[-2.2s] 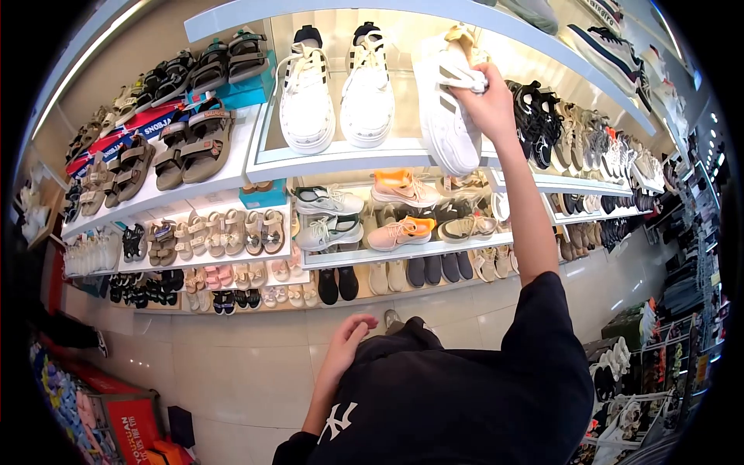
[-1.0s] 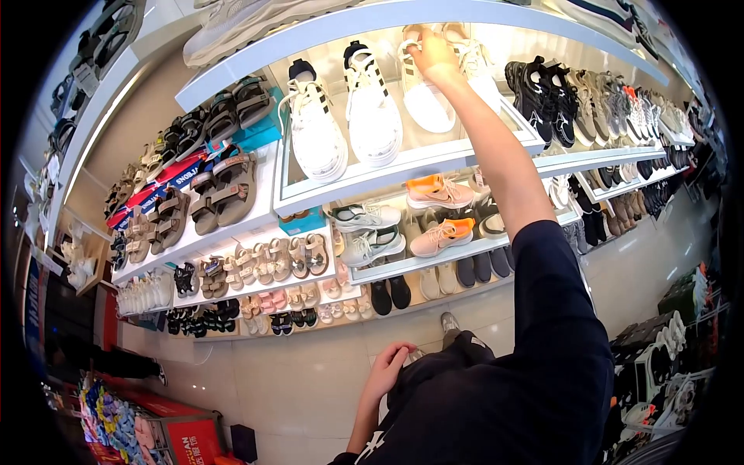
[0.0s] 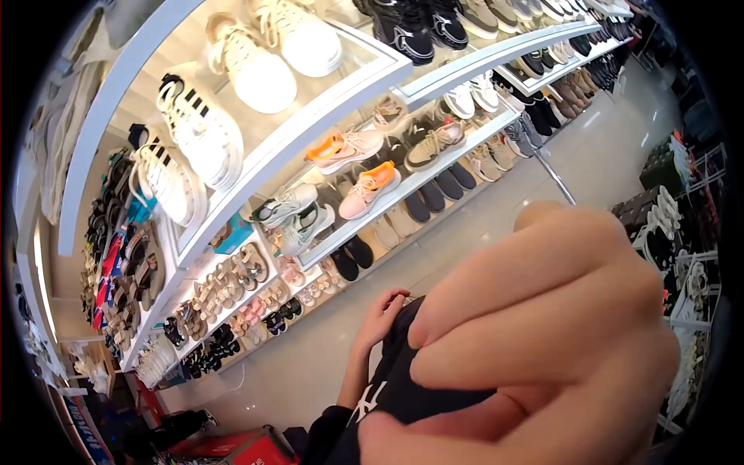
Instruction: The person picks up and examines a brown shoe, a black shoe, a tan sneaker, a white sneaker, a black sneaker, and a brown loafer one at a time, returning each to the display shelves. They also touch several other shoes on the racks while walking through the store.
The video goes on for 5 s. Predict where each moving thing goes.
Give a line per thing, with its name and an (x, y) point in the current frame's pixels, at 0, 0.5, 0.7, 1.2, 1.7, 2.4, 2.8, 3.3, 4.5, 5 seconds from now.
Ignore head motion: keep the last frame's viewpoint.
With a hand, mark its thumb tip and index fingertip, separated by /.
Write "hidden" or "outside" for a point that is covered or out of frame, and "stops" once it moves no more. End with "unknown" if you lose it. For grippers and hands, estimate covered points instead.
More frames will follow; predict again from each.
left hand: (399, 298)/(405, 293) (477, 254)/(479, 254) (461, 247)/(463, 250) (451, 265)/(443, 269) (517, 181)/(512, 185) (546, 147)/(541, 151) (575, 155)/(568, 160) (598, 131)/(593, 134) (611, 114)/(606, 116) (638, 88)/(636, 90)
right hand: (416, 428)/(459, 447) (518, 196)/(522, 195) (533, 250)/(535, 255) (561, 286)/(559, 290) (580, 254)/(577, 259) (602, 232)/(600, 238) (634, 184)/(631, 188) (634, 188)/(632, 193) (652, 152)/(651, 156) (657, 124)/(655, 127)

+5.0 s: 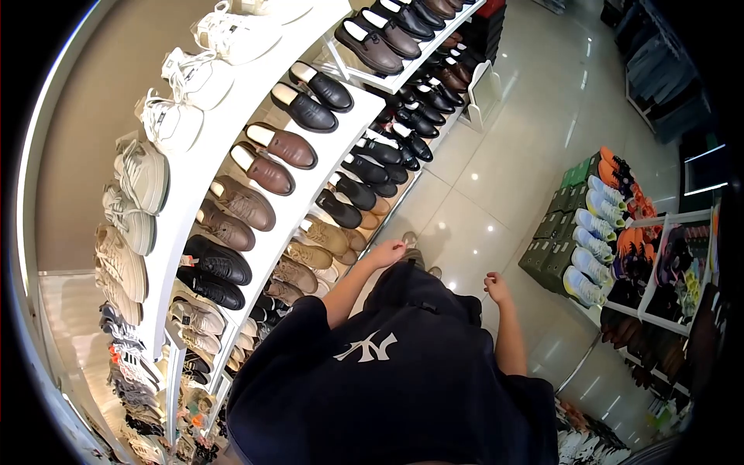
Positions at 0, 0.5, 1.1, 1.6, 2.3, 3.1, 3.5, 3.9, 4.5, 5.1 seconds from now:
black leather slip-on shoe: (402, 20) (402, 20) (402, 20) (402, 20) (401, 19) (468, 11) (473, 36) (486, 21) (491, 11) (483, 15)
left hand: (403, 249)/(404, 249) (434, 158)/(437, 160) (391, 83)/(392, 84) (419, 123)/(423, 127) (475, 91)/(476, 93) (471, 29)/(462, 36) (468, 51)/(469, 48) (469, 47)/(474, 51) (511, 37)/(484, 36) (498, 38)/(483, 42)
right hand: (485, 278)/(486, 277) (500, 269)/(499, 271) (487, 122)/(481, 126) (442, 38)/(440, 40) (419, 38)/(425, 33) (506, 35)/(483, 37) outside/(477, 9) (491, 7)/(471, 15) (493, 16)/(477, 21) (503, 37)/(479, 41)

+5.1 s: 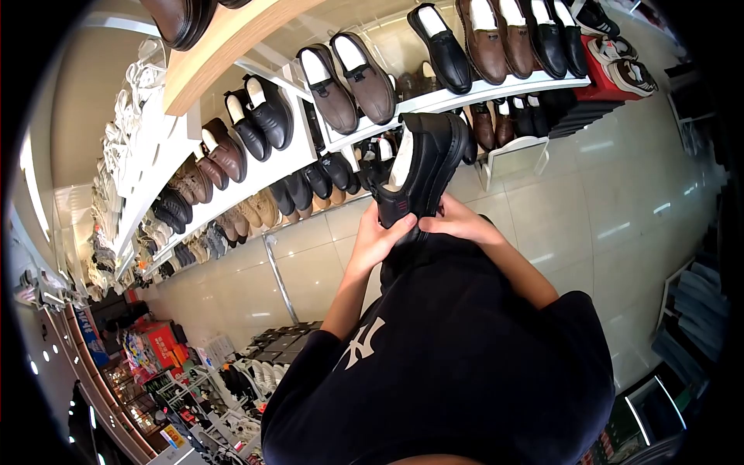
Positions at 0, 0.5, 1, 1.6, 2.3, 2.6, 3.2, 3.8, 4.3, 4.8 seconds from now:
black leather slip-on shoe: (418, 174) (444, 167) (454, 162) (450, 160) (440, 183) (399, 156) (406, 71) (405, 56) stops
left hand: (413, 218)/(404, 199) (422, 236)/(410, 194) (435, 227)/(427, 198) (438, 232)/(427, 198) (402, 222)/(426, 211) (401, 205)/(400, 181) (403, 205)/(409, 199) (410, 220)/(416, 216) (414, 214)/(422, 210) (430, 207)/(436, 204)
right hand: (420, 225)/(410, 189) (440, 193)/(431, 174) (449, 184)/(441, 166) (445, 191)/(439, 156) (461, 184)/(431, 185) (444, 195)/(433, 188) (431, 113)/(430, 104) (427, 86)/(429, 88) (440, 106)/(438, 101) (538, 61)/(534, 60)

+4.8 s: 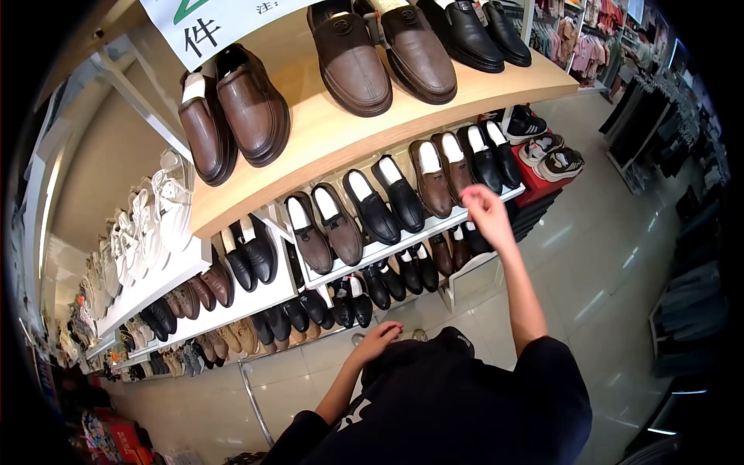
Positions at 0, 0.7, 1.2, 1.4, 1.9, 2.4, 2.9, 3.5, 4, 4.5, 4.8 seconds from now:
brown leather loafer with price tag: (417, 50) (426, 38) (455, 275) (419, 301) (377, 313) (379, 321) (363, 335) (352, 319) (447, 110) (416, 36) (409, 38)
left hand: (397, 329)/(402, 327) (379, 335)/(386, 329) (377, 327)/(367, 271) (396, 321)/(366, 269) (347, 323)/(320, 291) (359, 338)/(324, 300) (346, 353)/(314, 303) (330, 334)/(296, 290) (355, 323)/(361, 314) (373, 345)/(379, 333) (376, 343)/(378, 328)
right hand: (465, 198)/(463, 197) (430, 76)/(463, 41) (500, 336)/(471, 292) (471, 348)/(449, 304) (438, 346)/(414, 302) (434, 352)/(415, 311) (407, 369)/(397, 312) (393, 355)/(385, 301) (460, 182)/(485, 136) (401, 46)/(436, 36) (399, 47)/(442, 26)

